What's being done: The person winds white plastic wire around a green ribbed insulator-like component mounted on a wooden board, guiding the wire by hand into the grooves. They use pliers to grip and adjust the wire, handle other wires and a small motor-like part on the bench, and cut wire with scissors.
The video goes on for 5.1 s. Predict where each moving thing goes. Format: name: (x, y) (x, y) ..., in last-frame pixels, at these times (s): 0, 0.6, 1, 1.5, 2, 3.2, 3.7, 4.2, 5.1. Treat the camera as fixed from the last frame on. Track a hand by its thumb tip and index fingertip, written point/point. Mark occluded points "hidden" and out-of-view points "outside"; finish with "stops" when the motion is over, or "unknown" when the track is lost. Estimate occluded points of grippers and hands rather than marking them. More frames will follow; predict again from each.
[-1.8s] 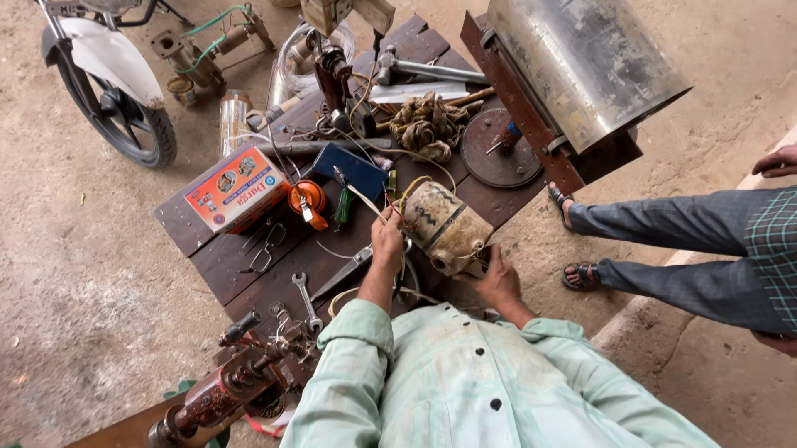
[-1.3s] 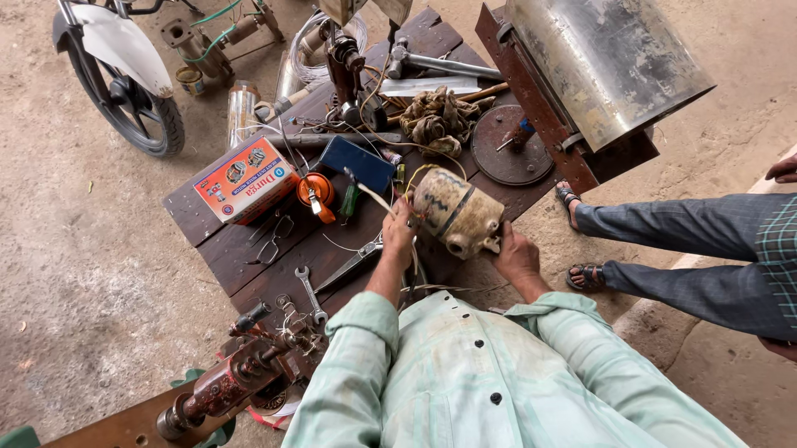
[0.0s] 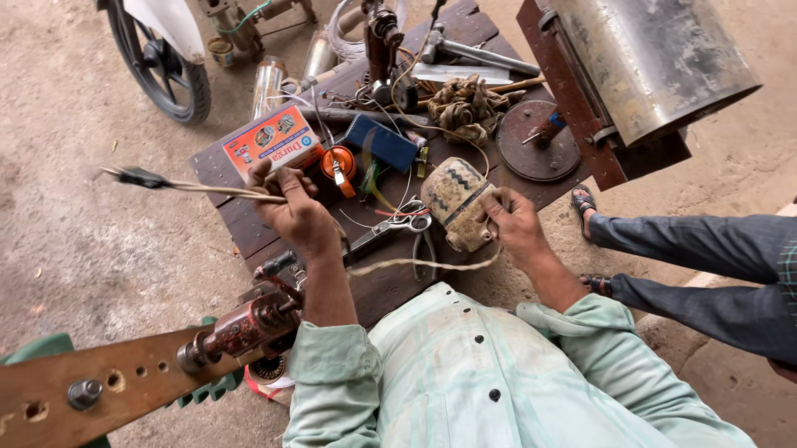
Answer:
beige test cable with black plug and two probes: (361, 269) (454, 226) (477, 252) (501, 267) (489, 269) (497, 263) (521, 270) stops
white charger adapter: outside outside outside outside (403, 121) hidden (338, 221) stops
left hand: (282, 166)/(270, 161) (401, 105)/(398, 102) outside outside (418, 117)/(396, 109) (414, 21)/(446, 43) outside outside outside
right hand: (483, 199)/(480, 200) (534, 175)/(509, 197) (552, 201)/(528, 216) (581, 232)/(551, 241) (586, 229)/(560, 239) (585, 235)/(567, 237) (694, 259)/(664, 247) (683, 253)/(654, 242) (675, 239)/(648, 228)

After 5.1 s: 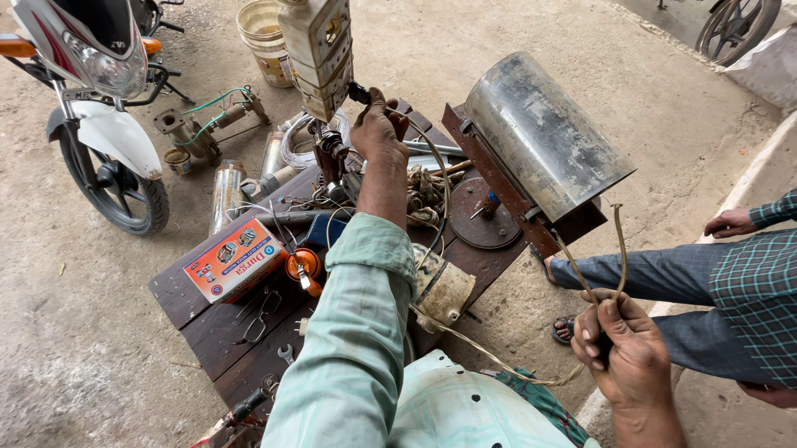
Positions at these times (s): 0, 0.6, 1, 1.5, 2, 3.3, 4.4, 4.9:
beige test cable with black plug and two probes: (486, 355) (485, 352) (483, 348) (478, 352) (483, 357) (499, 299) (489, 259) (480, 250)
left hand: (373, 85)/(388, 100) (369, 78)/(382, 87) (365, 67)/(378, 84) (379, 105)/(379, 115) (356, 283)/(374, 291) (396, 330)/(396, 318) (402, 282)/(404, 276) (411, 293)/(411, 285)
right hand: (611, 303)/(587, 296) (596, 297)/(571, 291) (600, 298)/(575, 291) (579, 318)/(564, 302) (580, 323)/(562, 309) (590, 322)/(589, 314) (467, 277)/(458, 277) (486, 275)/(484, 246)

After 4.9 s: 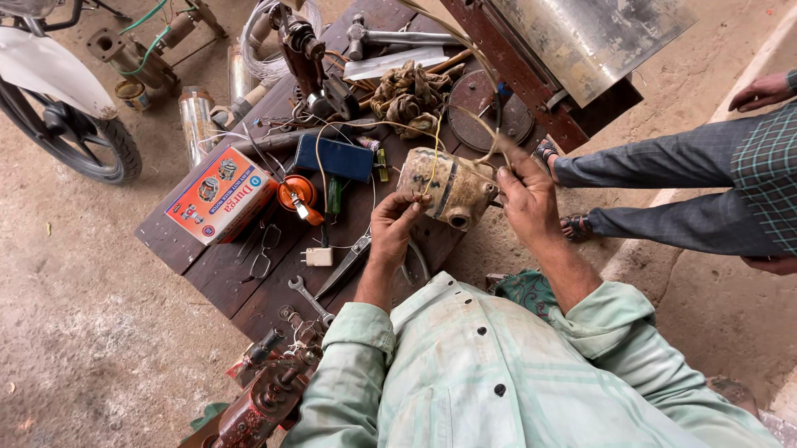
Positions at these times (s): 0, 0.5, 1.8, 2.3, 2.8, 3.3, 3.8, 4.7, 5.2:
beige test cable with black plug and two probes: (493, 147) (487, 139) (482, 123) (474, 133) stops
right hand: (501, 175)/(498, 142) (495, 180)/(487, 146) (477, 164)/(470, 129) (482, 167)/(473, 126) (478, 167)/(475, 124) stops

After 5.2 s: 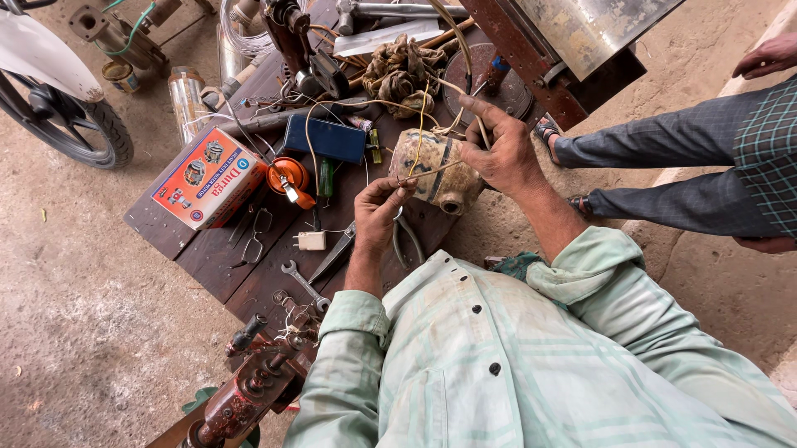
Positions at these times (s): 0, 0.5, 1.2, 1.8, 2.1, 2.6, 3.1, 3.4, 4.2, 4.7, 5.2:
beige test cable with black plug and two probes: (461, 112) (461, 113) (459, 114) (458, 114) (486, 154) (514, 160) (498, 165) (504, 166) (492, 119) (457, 129) (374, 201)
left hand: (404, 191)/(402, 183) (404, 191)/(402, 183) (403, 192)/(402, 184) (400, 193)/(399, 185) (390, 199)/(391, 192) (332, 189)/(314, 179) outside outside (376, 16)/outside (419, 222)/(391, 199) (341, 241)/(316, 237)
right hand: (464, 148)/(462, 101) (464, 148)/(462, 100) (463, 148)/(460, 101) (466, 148)/(460, 102) (529, 165)/(523, 105) (586, 183)/(599, 119) (595, 210)/(617, 144) (608, 220)/(631, 155) (609, 152)/(680, 46) (374, 201)/(348, 173) (378, 197)/(354, 182)

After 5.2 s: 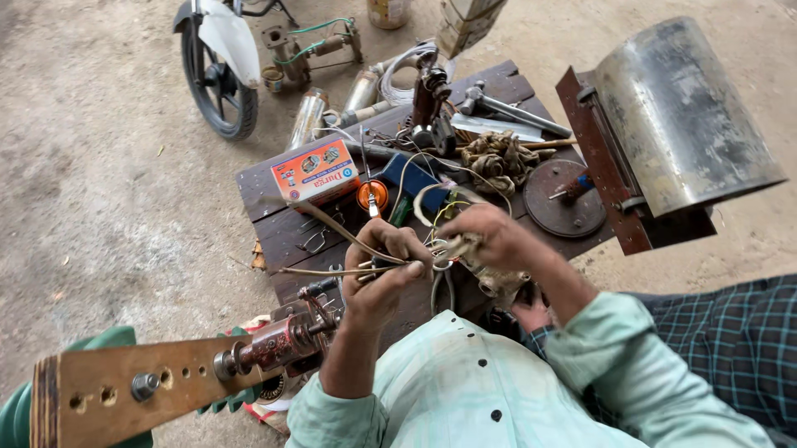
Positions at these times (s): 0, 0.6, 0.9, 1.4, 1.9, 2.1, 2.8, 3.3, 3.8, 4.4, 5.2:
beige test cable with black plug and two probes: (436, 251) (482, 153) (472, 141) (469, 154) (419, 157) (419, 157) (419, 157) (419, 157) (419, 157) (419, 157) hidden
wooden winder board with green ribbed formers: (139, 387) (139, 387) (139, 387) (139, 387) (139, 387) (139, 387) (139, 387) (154, 353) (146, 368) (136, 372) (154, 354)
left hand: (422, 259)/(404, 248) (448, 321)/(440, 292) (422, 342)/(419, 316) (415, 347)/(414, 322) (438, 354)/(439, 330) (452, 367)/(450, 342) (398, 401)/(395, 379) (215, 433)/(193, 413) (227, 402)/(201, 382) (258, 405)/(229, 375) (235, 430)/(200, 419)
right hand: (452, 245)/(439, 225) (512, 121)/(501, 117) (502, 125)/(496, 123) (491, 144)/(488, 109) (459, 327)/(458, 315) (469, 349)/(466, 335) (449, 342)/(444, 332) (358, 358)/(347, 336) outside/(279, 437) (377, 397)/(380, 374) (374, 404)/(373, 378)

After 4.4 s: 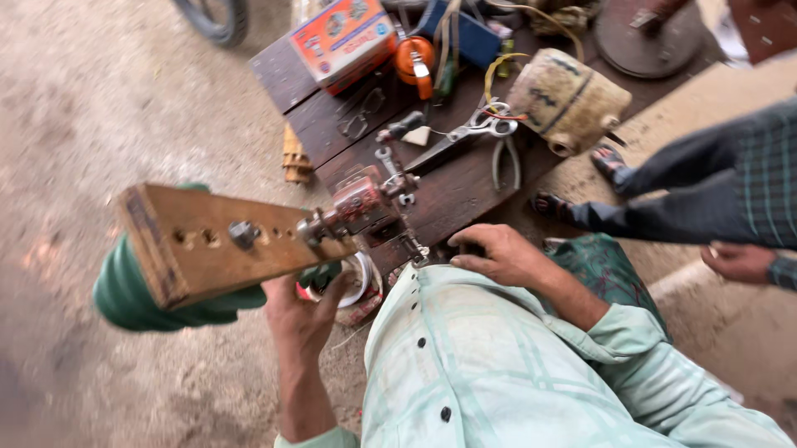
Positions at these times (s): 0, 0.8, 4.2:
wooden winder board with green ribbed formers: (218, 246) (227, 230) hidden
white plastic winding wire: (346, 339) hidden (392, 293)
left hand: (342, 278)/(306, 253) (326, 302)/(289, 295) (395, 345)/(397, 339)
right hand: (457, 263)/(455, 242) (455, 269)/(448, 248) (415, 246)/(418, 241)

